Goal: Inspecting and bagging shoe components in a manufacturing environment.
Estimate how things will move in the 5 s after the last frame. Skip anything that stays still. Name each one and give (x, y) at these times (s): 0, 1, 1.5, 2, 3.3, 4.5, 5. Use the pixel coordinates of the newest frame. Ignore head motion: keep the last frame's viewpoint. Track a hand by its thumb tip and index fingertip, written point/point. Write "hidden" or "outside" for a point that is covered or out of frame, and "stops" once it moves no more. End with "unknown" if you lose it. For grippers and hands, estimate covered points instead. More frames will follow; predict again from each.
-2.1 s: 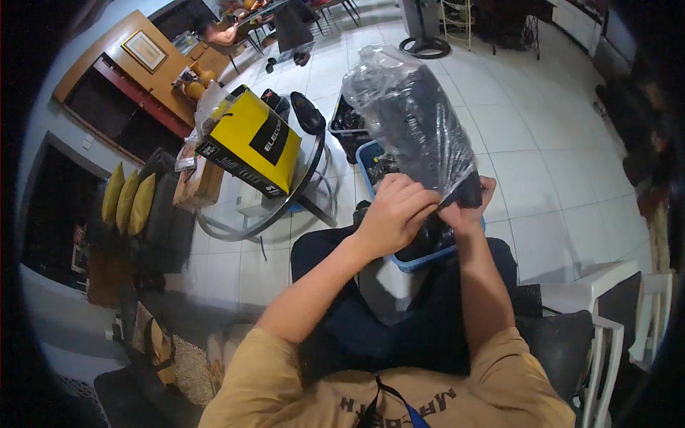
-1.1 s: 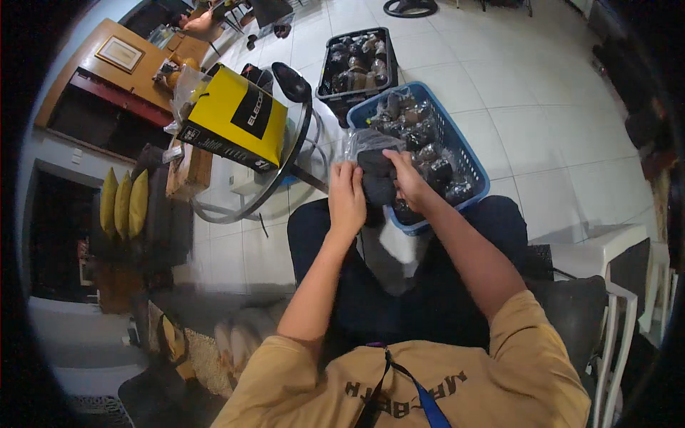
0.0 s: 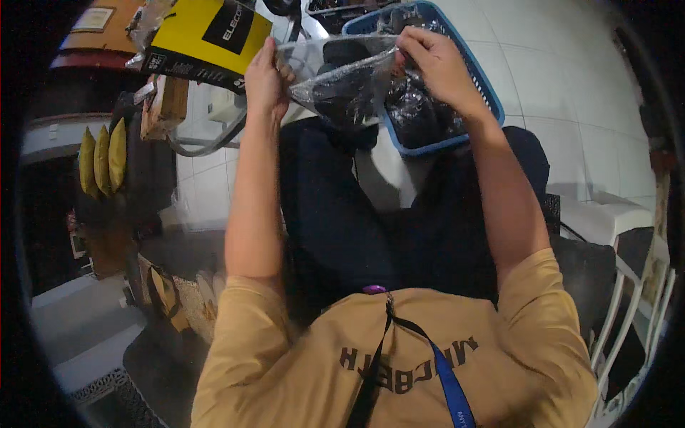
black sandals in clear plastic bag: (342, 83) (344, 4) (444, 28) (466, 30) (418, 36) (473, 27) (543, 53)
left hand: (273, 38)/(280, 51) outside (330, 28)/(351, 19) (312, 56)/(309, 49) (341, 53)/(375, 45) (459, 64)/(460, 61) (452, 131)/(447, 117)
right hand: (398, 40)/(396, 54) (431, 62)/(365, 65) (501, 31)/(454, 8) (514, 33)/(485, 13) (394, 52)/(434, 29) (475, 21)/(514, 6) (554, 41)/(583, 62)

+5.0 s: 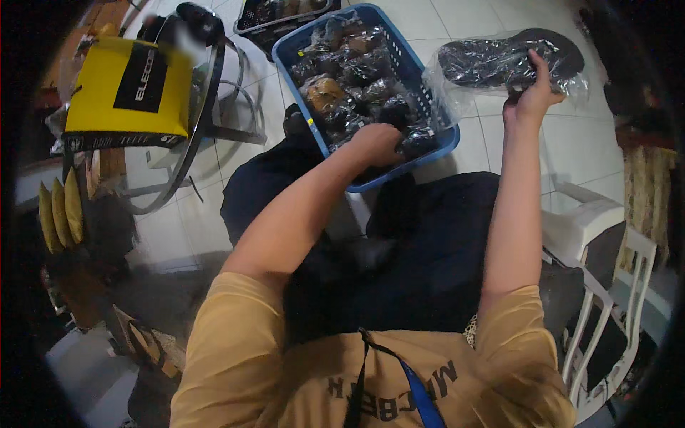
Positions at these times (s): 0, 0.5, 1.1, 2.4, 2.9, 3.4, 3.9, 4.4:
black sandals in clear plastic bag: (508, 64) (486, 63) (471, 52) (457, 83) (437, 127) (409, 135) (405, 142) (413, 137)
left hand: (399, 156)/(393, 140) (372, 101)/(364, 91) (380, 117)/(371, 103) (400, 134)/(401, 120) (410, 124)/(419, 109) (401, 122)/(410, 107) (400, 134)/(396, 131) (412, 140)/(409, 130)
right hand: (524, 52)/(555, 71) (498, 53)/(514, 55) (504, 35)/(494, 28) (462, 61)/(480, 56) (420, 144)/(462, 109) (407, 159)/(414, 124) (401, 145)/(412, 123) (416, 119)/(420, 116)

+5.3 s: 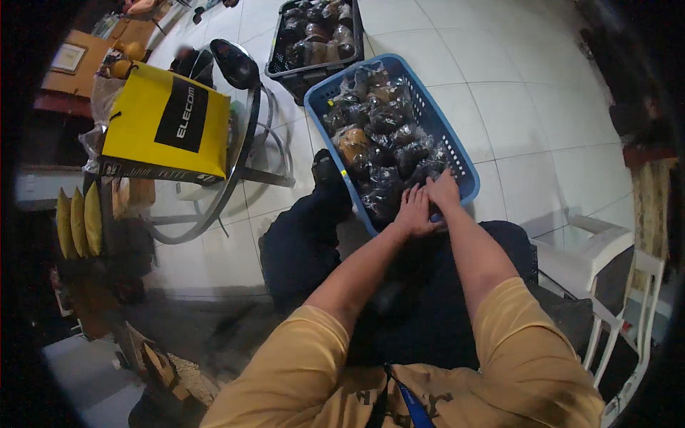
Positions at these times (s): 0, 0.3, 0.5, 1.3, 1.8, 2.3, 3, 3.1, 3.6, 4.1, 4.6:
dark sandals in clear plastic bag: (258, 256) (258, 256) (258, 256) (258, 256) (258, 256) (258, 256) (258, 256) (258, 256) (263, 247) (277, 243) (269, 242)
left hand: (441, 220)/(426, 184) (442, 230)/(422, 190) (444, 228)/(423, 188) (424, 236)/(424, 209) (418, 225)/(415, 218) (427, 204)/(427, 195) (273, 224)/(275, 225) (261, 250)/(254, 250) (294, 255)/(262, 254) (287, 243)/(273, 260) (296, 239)/(271, 265)
right hand: (431, 177)/(445, 170) (429, 179)/(443, 174) (430, 179)/(445, 170) (422, 145)/(425, 126) (405, 140)/(411, 142) (427, 119)/(428, 120) (509, 192)/(506, 182) (498, 187)/(495, 179) (491, 187)/(489, 178) stops

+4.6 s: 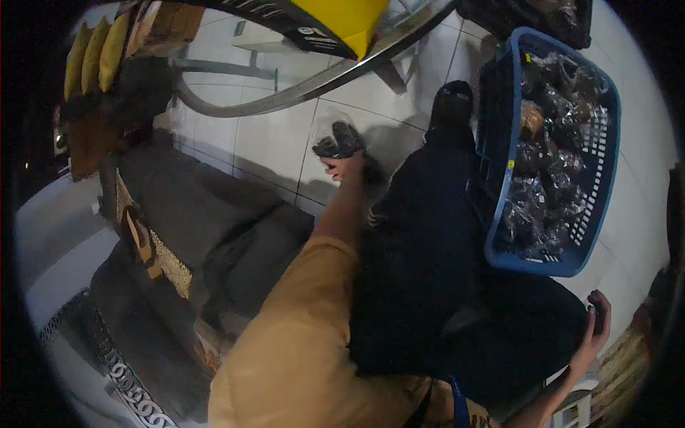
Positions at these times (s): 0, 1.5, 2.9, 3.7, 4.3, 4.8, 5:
dark sandals in clear plastic bag: (346, 152) (381, 329) (536, 278) (506, 381) (605, 266) (602, 195) (601, 179)
left hand: (365, 150)/(319, 162) (353, 165)/(370, 138) (509, 154)/(543, 145) (467, 191)/(542, 161) (619, 173)/(615, 175) (594, 160)/(592, 179) (595, 155)/(593, 173)
right hand: (594, 308)/(595, 295) (556, 325)/(584, 313) (544, 275)/(581, 221) (546, 299)/(598, 304) (582, 272)/(580, 228) (593, 209)/(615, 214) (583, 221)/(621, 191)

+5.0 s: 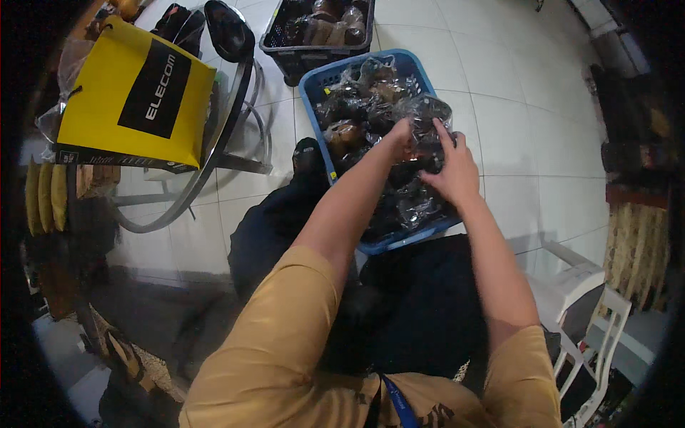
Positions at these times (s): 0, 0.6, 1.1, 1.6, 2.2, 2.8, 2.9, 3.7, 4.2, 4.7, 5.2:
dark sandals in clear plastic bag: (424, 128) (426, 133) (412, 137) (408, 138) (425, 139) stops
left hand: (423, 115)/(435, 129) (429, 116)/(415, 103) (419, 116)/(420, 112) (407, 136)/(411, 121) (376, 209)/(372, 185) (350, 156)/(354, 146) (364, 183)/(368, 164) (401, 221)/(395, 190) (400, 192)/(396, 189) (403, 183)/(392, 181) (363, 120)/(332, 103)
right hand: (434, 170)/(446, 121) (446, 148)/(438, 124) (419, 148)/(429, 109) (422, 154)/(422, 115) (445, 191)/(447, 183) (492, 255)/(500, 242) (485, 250)/(493, 236) (485, 244)/(493, 230) (483, 248)/(490, 236) (485, 246)/(491, 236) (487, 243)/(492, 232)

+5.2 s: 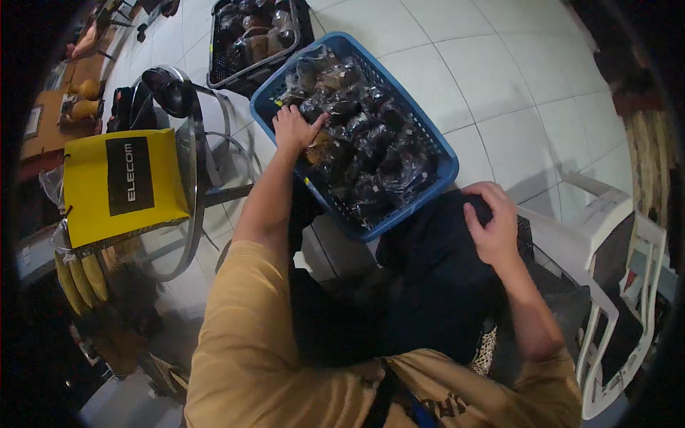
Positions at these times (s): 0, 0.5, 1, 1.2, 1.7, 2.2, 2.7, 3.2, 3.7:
left hand: (323, 115)/(290, 110) (348, 160)/(323, 135) (396, 312)/(390, 294) (359, 385)/(358, 375) outside (251, 413)/(248, 405) (236, 388)/(238, 381) (238, 387)/(240, 379) (228, 388)/(229, 380)
right hand: (468, 206)/(471, 193) (459, 200)/(465, 187) (323, 179)/(322, 162) (343, 166)/(339, 155) (352, 135)/(348, 124) (363, 187)/(361, 172) (372, 216)/(339, 196) (392, 202)/(363, 190) (394, 240)/(394, 224)

